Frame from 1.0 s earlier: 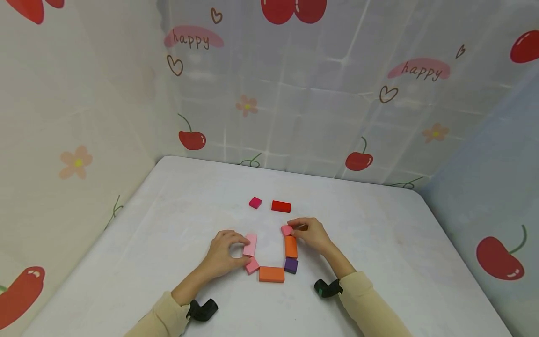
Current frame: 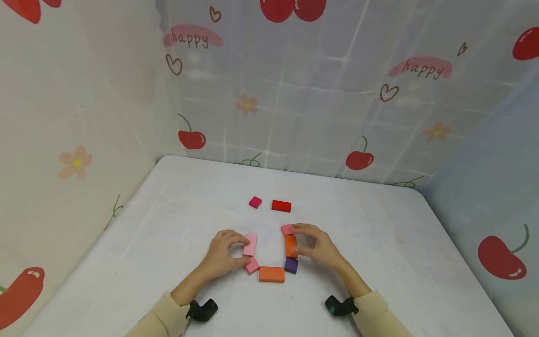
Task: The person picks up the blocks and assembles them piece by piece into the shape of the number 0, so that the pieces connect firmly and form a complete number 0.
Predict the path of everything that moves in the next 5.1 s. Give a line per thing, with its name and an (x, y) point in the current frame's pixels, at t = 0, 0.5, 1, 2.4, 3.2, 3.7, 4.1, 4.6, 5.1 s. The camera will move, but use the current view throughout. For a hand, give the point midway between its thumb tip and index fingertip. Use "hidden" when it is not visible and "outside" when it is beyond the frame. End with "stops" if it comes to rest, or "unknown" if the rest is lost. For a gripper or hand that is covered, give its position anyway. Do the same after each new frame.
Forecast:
left hand: (252, 252) (252, 252) (252, 252) (248, 197) (255, 195) (258, 199) (257, 200) (260, 204) (258, 207)
right hand: (293, 240) (292, 248) (292, 250) stops

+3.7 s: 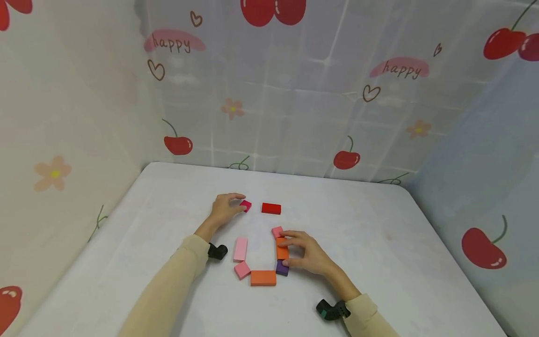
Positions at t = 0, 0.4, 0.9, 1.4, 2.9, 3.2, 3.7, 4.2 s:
small magenta square block: (246, 206) (246, 207) (246, 210) (244, 213) (247, 228) stops
left hand: (247, 202) (247, 203) (249, 207) (248, 210) (248, 226) (248, 227) stops

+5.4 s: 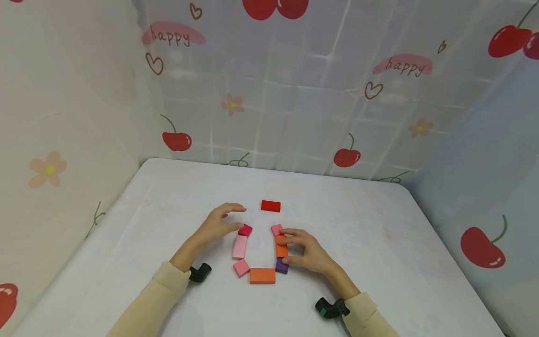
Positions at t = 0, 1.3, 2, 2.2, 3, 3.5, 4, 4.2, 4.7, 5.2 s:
red rectangular block: (270, 206) (270, 206) (270, 206) (270, 206) (270, 207) (268, 212) (265, 218) (264, 218) (262, 222) (262, 223)
left hand: (247, 219) (244, 253) stops
right hand: (282, 252) (282, 252) (290, 221) (287, 205) (280, 205) (277, 210) (274, 215) (273, 216) (271, 219) (271, 220)

